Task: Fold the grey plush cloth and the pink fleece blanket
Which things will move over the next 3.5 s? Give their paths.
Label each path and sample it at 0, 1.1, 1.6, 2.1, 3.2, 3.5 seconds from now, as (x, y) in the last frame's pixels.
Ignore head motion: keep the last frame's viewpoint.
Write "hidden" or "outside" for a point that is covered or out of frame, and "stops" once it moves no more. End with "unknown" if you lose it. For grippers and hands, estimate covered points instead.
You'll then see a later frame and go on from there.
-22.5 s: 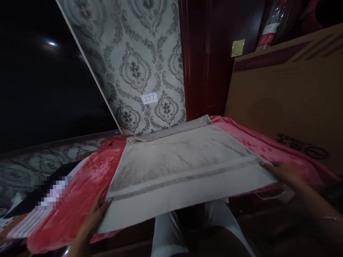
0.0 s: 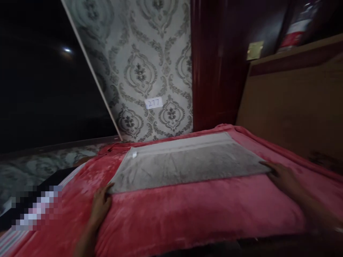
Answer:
grey plush cloth: (185, 163) hidden (204, 191) (202, 190) (192, 185) (189, 183)

